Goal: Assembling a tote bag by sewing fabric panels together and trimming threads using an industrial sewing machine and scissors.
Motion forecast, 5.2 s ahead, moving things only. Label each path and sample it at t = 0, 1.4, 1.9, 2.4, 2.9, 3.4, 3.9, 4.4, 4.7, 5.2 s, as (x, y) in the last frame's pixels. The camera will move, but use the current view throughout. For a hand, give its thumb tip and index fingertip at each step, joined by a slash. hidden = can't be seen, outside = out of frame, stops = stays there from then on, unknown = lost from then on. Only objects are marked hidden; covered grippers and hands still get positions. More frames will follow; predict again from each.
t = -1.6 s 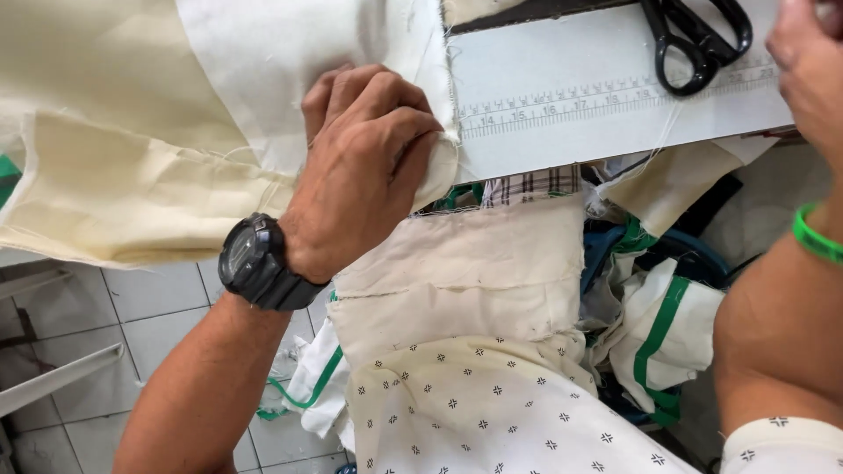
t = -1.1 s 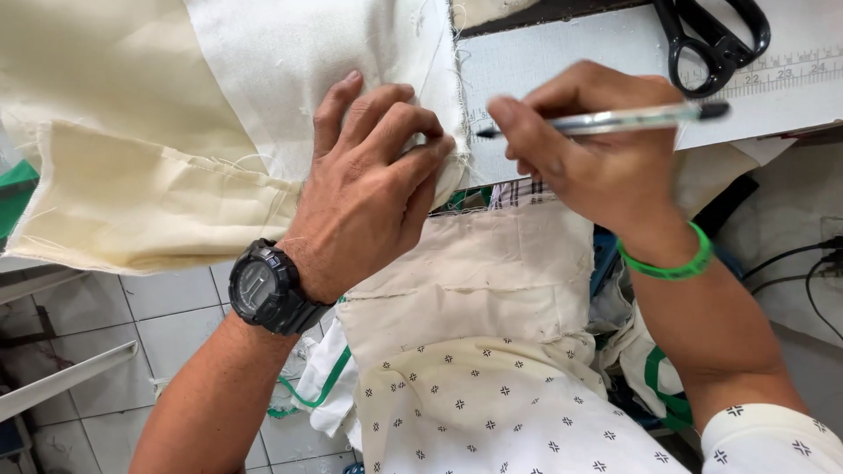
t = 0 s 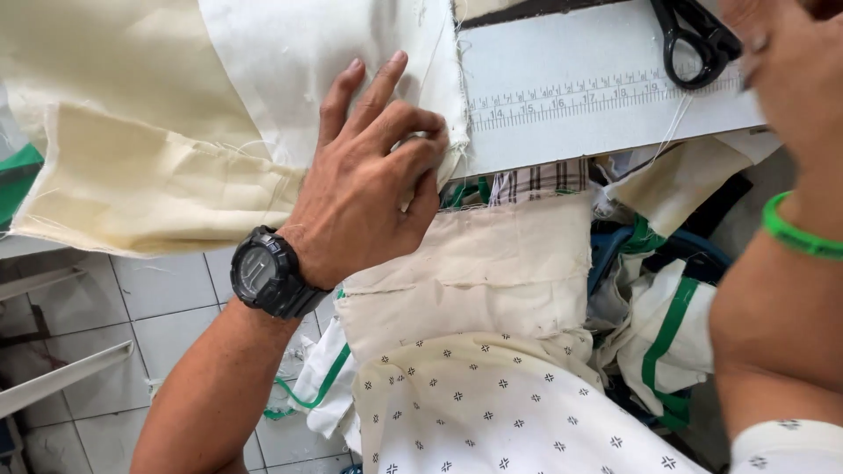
cream and white fabric tote bag with green handles: (217, 105) (172, 3) (166, 6) outside outside outside outside outside outside (189, 9)
left hand: (429, 163)/(438, 163) (423, 48)/outside (419, 48)/outside (423, 29)/outside (418, 14)/outside outside (410, 65)/(414, 62) (394, 35)/(386, 62) (393, 57)/(379, 88) (375, 45)/(389, 51)
right hand: (760, 16)/(784, 14) (427, 96)/(452, 94) (420, 106)/(469, 72) (416, 101)/(440, 37) (412, 79)/(433, 11) (408, 45)/outside (425, 44)/outside (394, 107)/(394, 90) (385, 94)/(385, 116) (436, 120)/(441, 121)

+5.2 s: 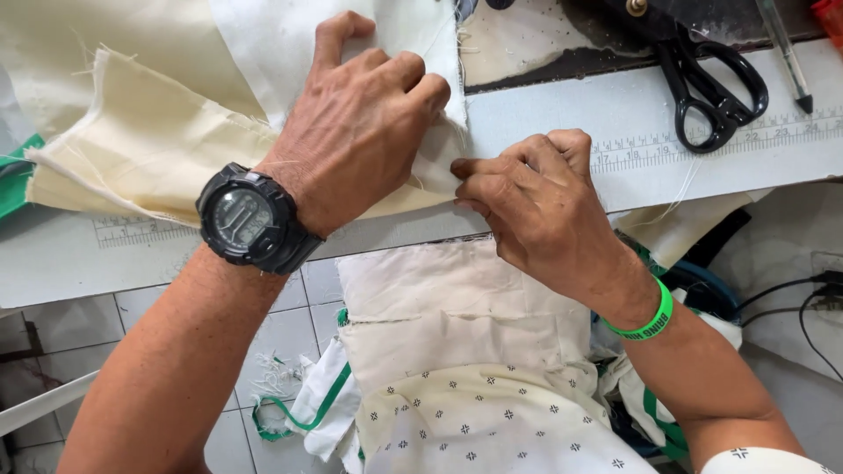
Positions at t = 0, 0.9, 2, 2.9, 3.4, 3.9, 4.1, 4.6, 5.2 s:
cream and white fabric tote bag with green handles: (224, 86) (223, 64) (213, 14) (208, 30) (199, 34) (200, 33) (196, 20) (183, 4) (197, 23)
left hand: (400, 110)/(414, 117) (426, 125)/(434, 145) (402, 49)/(445, 22) (412, 72)/(472, 45) (442, 97)/(431, 59) (433, 91)/(427, 54) (430, 81)/(427, 41) (429, 39)/(419, 2) (440, 88)/(428, 84)
right hand: (460, 187)/(466, 189) (472, 176)/(465, 189) (481, 160)/(466, 181) (477, 166)/(466, 178) (473, 157)/(462, 176) (469, 147)/(459, 169) (456, 142)/(462, 153) (449, 106)/(461, 110) (458, 121)/(468, 124)

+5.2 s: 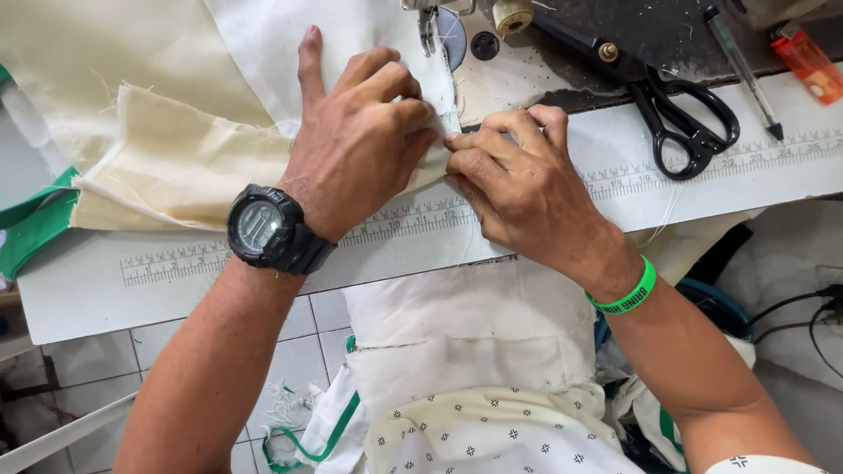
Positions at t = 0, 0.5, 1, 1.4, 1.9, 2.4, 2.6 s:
cream and white fabric tote bag with green handles: (217, 92) (229, 83) (229, 81) (222, 81) (210, 76) (209, 66) (211, 64)
left hand: (432, 133)/(421, 130) (417, 88)/(411, 107) (430, 110)/(429, 115) (428, 135)/(429, 127) (420, 115)/(417, 111) (412, 85)/(417, 77) (408, 71)/(413, 69)
right hand: (448, 163)/(457, 166) (452, 161)/(459, 165) (449, 161)/(460, 167) (449, 161)/(457, 167) (438, 148)/(451, 150) (431, 160)/(447, 132) (428, 152)/(447, 123)

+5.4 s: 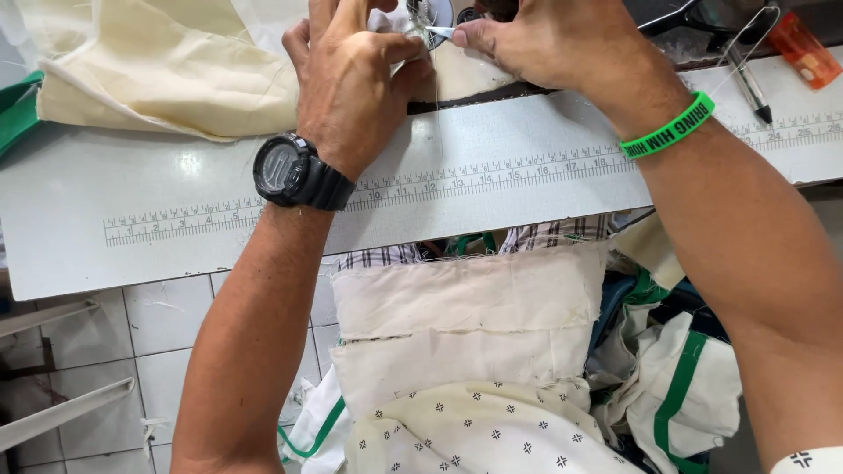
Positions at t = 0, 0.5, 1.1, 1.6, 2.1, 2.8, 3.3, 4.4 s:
cream and white fabric tote bag with green handles: (198, 53) (198, 48) (199, 41) (200, 36) stops
black tailor's scissors: (652, 24) (651, 28) (686, 13) (703, 16) (688, 17) (676, 19) (675, 29) (702, 23)
left hand: (427, 68)/(426, 60) (432, 77)/(421, 72) (429, 70)/(422, 68) (418, 50)/(411, 53) (426, 56)/(417, 62) (429, 56)/(422, 60) (420, 58)/(416, 57) (392, 12)/(379, 22)
right hand: (456, 32)/(501, 23) (447, 12)/(487, 23) (470, 29)/(468, 20) (475, 34)/(469, 27) (454, 29)/(457, 26) (443, 24)/(494, 48) (438, 26)/(507, 6) (459, 34)/(464, 30)

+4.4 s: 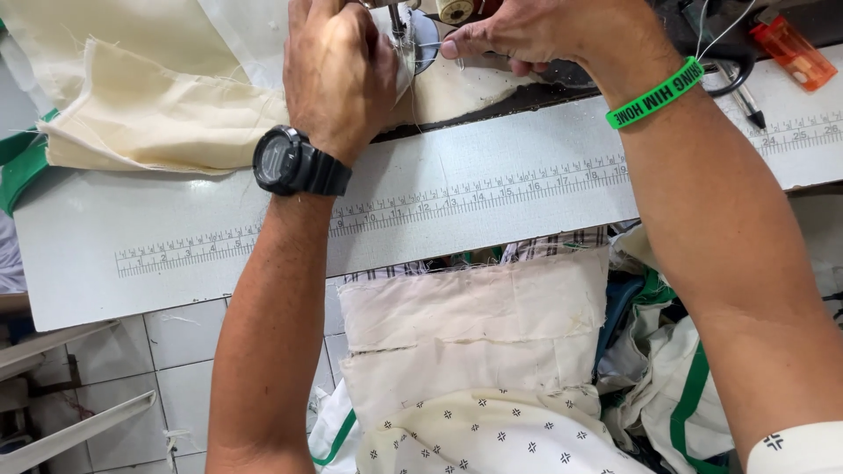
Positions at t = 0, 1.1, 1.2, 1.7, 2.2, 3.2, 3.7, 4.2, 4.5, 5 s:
cream and white fabric tote bag with green handles: (198, 72) (199, 69) (200, 70) (204, 67) (200, 71) (201, 74) (194, 80) (174, 86) (171, 111) (105, 113)
black tailor's scissors: (685, 33) (643, 37) (688, 25) (683, 15) (676, 17) (640, 29) (662, 39) (600, 44) stops
left hand: (378, 38)/(365, 48) (397, 48)/(375, 53) (394, 50)/(374, 41) (392, 48)/(377, 43) (392, 48)/(376, 49) (394, 47)/(378, 53) (370, 35)/(372, 34) (295, 159)/(241, 121) (366, 275)/(380, 260) (221, 76)/(234, 41)
right hand: (447, 53)/(453, 45) (410, 45)/(491, 31) (440, 44)/(476, 30) (434, 54)/(478, 60) (427, 55)/(471, 60) (426, 44)/(443, 46) (534, 20)/(519, 21) (473, 44)/(479, 6) (402, 171)/(362, 160) (387, 172)/(387, 185)

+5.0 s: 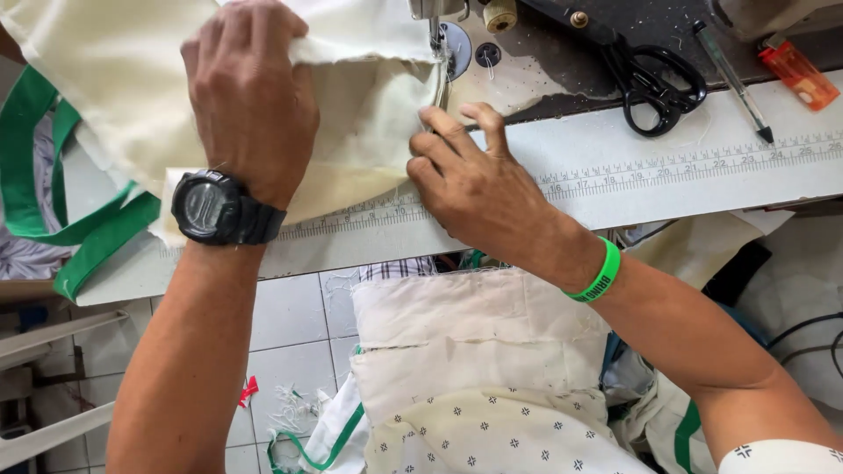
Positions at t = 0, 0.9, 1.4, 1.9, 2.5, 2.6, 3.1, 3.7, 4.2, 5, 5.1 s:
cream and white fabric tote bag with green handles: (184, 92) (231, 71) (240, 64) (234, 70) (240, 81) (239, 82) (247, 90) (230, 108) (233, 97) (241, 108) (246, 111)
left hand: (281, 67)/(298, 36) (406, 92)/(416, 85) (393, 76)/(424, 64) (385, 85)/(407, 79) (388, 57)/(412, 50) (385, 38)/(404, 33) (411, 83)/(424, 82) (386, 66)/(393, 53) (422, 88)/(441, 74) (434, 93)/(449, 108) (430, 87)/(439, 106)
right hand: (424, 161)/(424, 173) (446, 160)/(449, 160) (445, 164)/(444, 164) (434, 170)/(438, 166) (438, 171)/(444, 170) (440, 172)/(444, 169) (440, 170)/(446, 168) (402, 174)/(425, 97) (378, 177)/(413, 143) (378, 187)/(412, 135) (374, 188)/(408, 136)

